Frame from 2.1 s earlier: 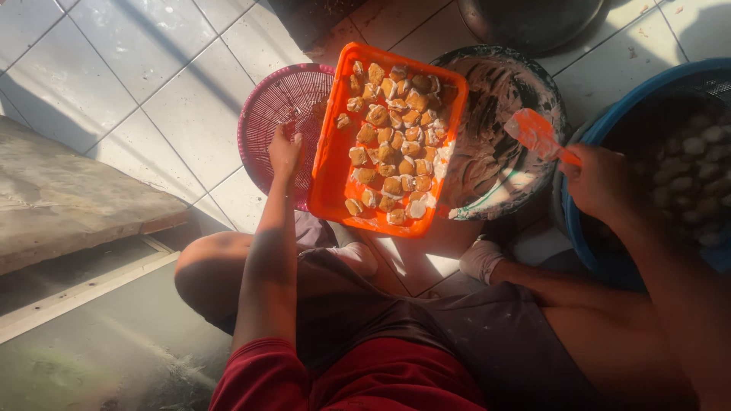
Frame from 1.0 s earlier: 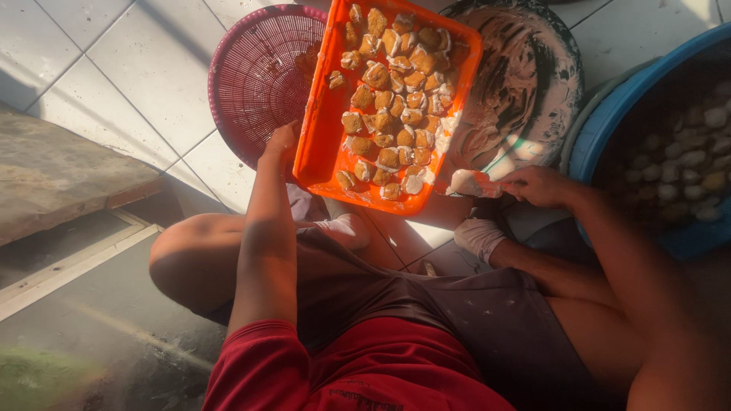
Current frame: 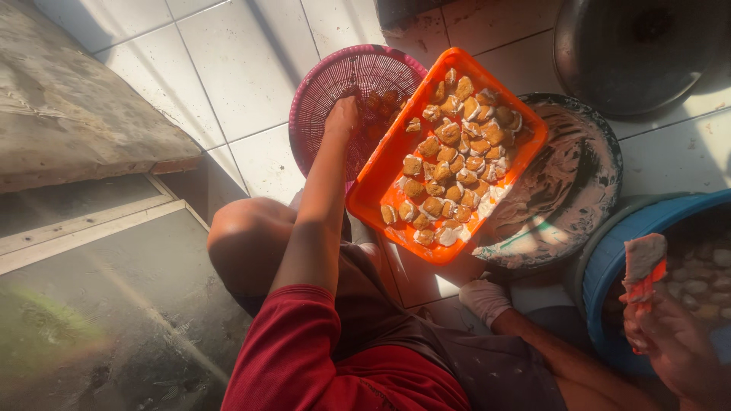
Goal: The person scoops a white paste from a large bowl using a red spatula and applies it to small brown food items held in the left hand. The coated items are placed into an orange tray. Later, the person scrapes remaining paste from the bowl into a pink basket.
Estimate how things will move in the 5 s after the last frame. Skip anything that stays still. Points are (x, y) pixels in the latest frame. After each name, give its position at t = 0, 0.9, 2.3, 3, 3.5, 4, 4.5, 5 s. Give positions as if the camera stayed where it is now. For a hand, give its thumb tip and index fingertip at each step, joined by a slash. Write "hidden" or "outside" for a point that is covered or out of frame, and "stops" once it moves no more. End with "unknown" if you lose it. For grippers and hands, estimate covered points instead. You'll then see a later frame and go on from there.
red spatula: (643, 276) outside (718, 296) (715, 274) (716, 298) (532, 222) (480, 251) (500, 259)
brown tofu piece: (352, 103) (691, 319) (701, 309) (578, 200) (416, 149) hidden hidden hidden
left hand: (361, 108)/(358, 107) (692, 333)/(682, 300) (691, 333)/(692, 249) (585, 226)/(581, 187) (431, 155)/(416, 129) (381, 133)/(370, 120) (383, 129)/(379, 128) (373, 128)/(372, 128)
right hand: (643, 310)/(625, 300) (699, 342)/(707, 327) (722, 332)/(715, 303) (715, 324)/(686, 294) (710, 324)/(661, 306) (544, 238)/(544, 237) (493, 267)/(492, 257) (518, 270)/(514, 270)

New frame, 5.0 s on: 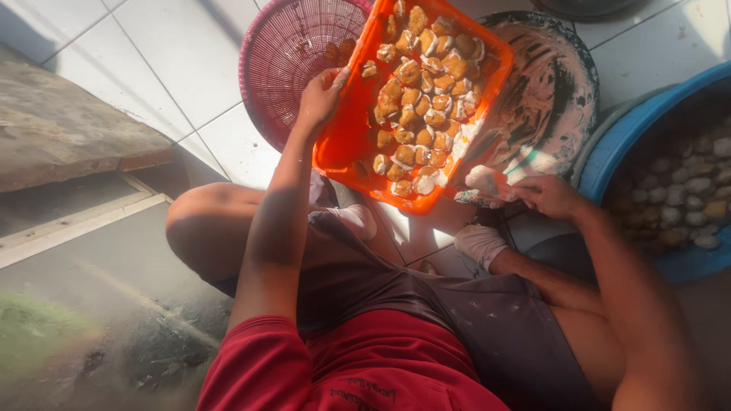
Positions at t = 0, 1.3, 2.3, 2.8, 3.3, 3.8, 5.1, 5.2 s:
red spatula: (498, 186) (689, 194) (707, 152) (663, 161) (692, 169) (651, 184) (668, 161) (643, 147)
brown tofu piece: hidden (333, 30) (625, 173) (632, 147) (627, 148) (637, 150) hidden hidden
left hand: (346, 70)/(345, 73) (339, 34)/(328, 31) (609, 165)/(606, 167) (623, 164)/(623, 138) (638, 174)/(639, 127) (625, 150)/(645, 117) (340, 47)/(327, 32) (321, 60)/(310, 43)
right hand: (518, 193)/(514, 194) (677, 204)/(676, 193) (652, 201)/(651, 192) (682, 191)/(648, 182) (696, 197)/(709, 180) (670, 219)/(664, 201) (670, 184)/(611, 194) (653, 174)/(617, 181)

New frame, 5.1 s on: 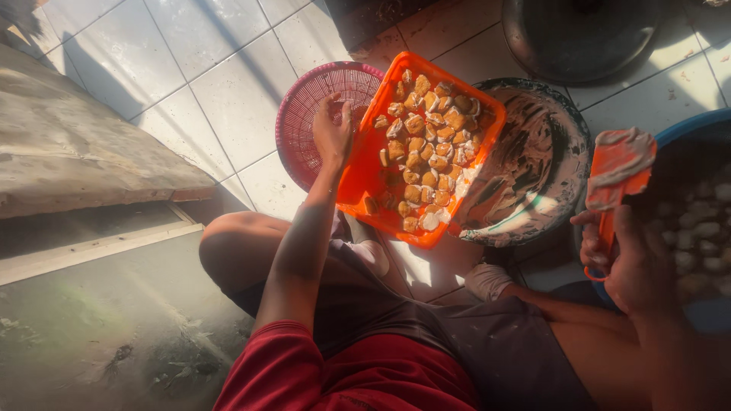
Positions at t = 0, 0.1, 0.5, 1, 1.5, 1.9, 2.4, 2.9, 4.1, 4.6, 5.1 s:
red spatula: (614, 185) (599, 177) (528, 184) (503, 210) (476, 237) (517, 237) (562, 221) (598, 204) (654, 200) (627, 208) (633, 211)
brown tofu piece: hidden hidden hidden hidden hidden hidden hidden (331, 127) (587, 182) (596, 214) (586, 197)
left hand: (350, 109)/(340, 98) (336, 119)/(327, 107) (335, 158)/(333, 152) (343, 155)/(348, 160) (349, 160)/(355, 162) (352, 170)/(354, 171) (360, 175)/(363, 171) (337, 130)/(337, 125) (578, 191)/(573, 188) (594, 219)/(591, 172) (590, 227)/(586, 170)
right hand: (619, 203)/(575, 216) (610, 199)/(584, 208) (549, 206)/(550, 198) (497, 221)/(499, 221) (491, 245)/(483, 238) (539, 246)/(532, 256) (578, 232)/(569, 246) (603, 226)/(588, 227) (644, 232)/(618, 244) (627, 236)/(612, 228) (629, 234)/(637, 225)

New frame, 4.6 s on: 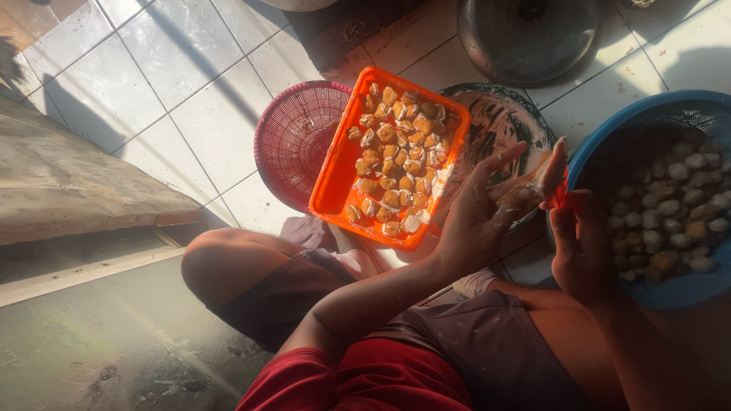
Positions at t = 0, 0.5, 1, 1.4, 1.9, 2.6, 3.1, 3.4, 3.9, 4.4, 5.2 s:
red spatula: (557, 185) (564, 187) (569, 187) (530, 202) (521, 190) (505, 170) (456, 183) (460, 145) (493, 128) (545, 155) (584, 178)
brown tofu piece: (525, 191) (515, 176) (489, 141) (506, 170) (393, 164) hidden hidden hidden hidden hidden hidden
brown tofu piece: hidden hidden hidden hidden hidden hidden hidden hidden hidden (306, 114) (542, 198)
left hand: (522, 195)/(519, 154) (519, 202)/(514, 152) (489, 157)/(491, 127) (503, 183)/(496, 153) (403, 165)/(393, 154) (300, 137)/(289, 127) (295, 135)/(284, 129) (305, 136)/(298, 128) (314, 145)/(315, 141) (310, 119)/(306, 109) (547, 196)/(544, 193)
right hand: (559, 209)/(549, 204) (562, 209)/(569, 200) (573, 209)/(581, 202) (542, 218)/(523, 226) (534, 212)/(515, 223) (519, 186)/(520, 186) (458, 170)/(455, 168) (466, 143)/(459, 145) (495, 140)/(489, 146) (521, 193)/(535, 191) (539, 219)/(553, 203)

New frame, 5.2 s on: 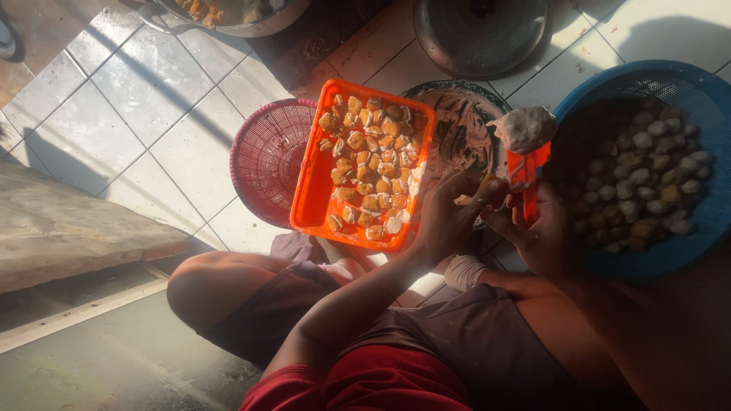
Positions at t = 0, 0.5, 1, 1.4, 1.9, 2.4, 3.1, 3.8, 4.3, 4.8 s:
red spatula: (525, 163) (526, 155) (499, 163) (489, 161) (500, 152) (507, 148) (480, 169) (471, 160) (454, 179) (429, 226)
brown tofu piece: (491, 190) (487, 196) (444, 145) (450, 145) (452, 148) (410, 117) (444, 139) (314, 179) hidden hidden
left hand: (494, 187)/(494, 184) (483, 193)/(491, 187) (435, 141)/(427, 148) (450, 166)/(440, 139) (461, 175)/(440, 129) (415, 132)/(403, 100) (455, 161)/(429, 108) (322, 182)/(300, 154) (280, 167)/(261, 153) (289, 169)/(289, 164)
right hand: (492, 210)/(504, 192) (512, 189)/(509, 190) (519, 173)/(494, 195) (511, 169)/(495, 174) (517, 174)/(530, 160) (527, 170)/(507, 186) (499, 185)/(478, 195) (494, 179)/(480, 192) (475, 190)/(474, 183) (444, 219)/(444, 220)

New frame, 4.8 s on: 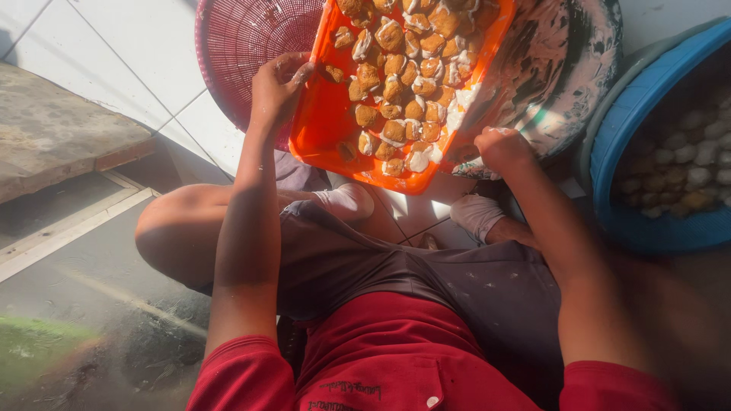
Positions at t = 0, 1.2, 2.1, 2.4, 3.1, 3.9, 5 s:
red spatula: (466, 152) (541, 145) hidden hidden (484, 178) stops
orange tray: (402, 71) (403, 88) (506, 136) (602, 170) outside outside hidden
left hand: (311, 67)/(308, 56) (356, 74)/(359, 74) (411, 91)/(429, 97) (501, 40)/(539, 76) (435, 51)/(436, 40) outside outside
right hand: (485, 146)/(483, 146) (550, 154)/(537, 162) (555, 183)/(558, 142) (654, 242)/(645, 196) outside outside unknown

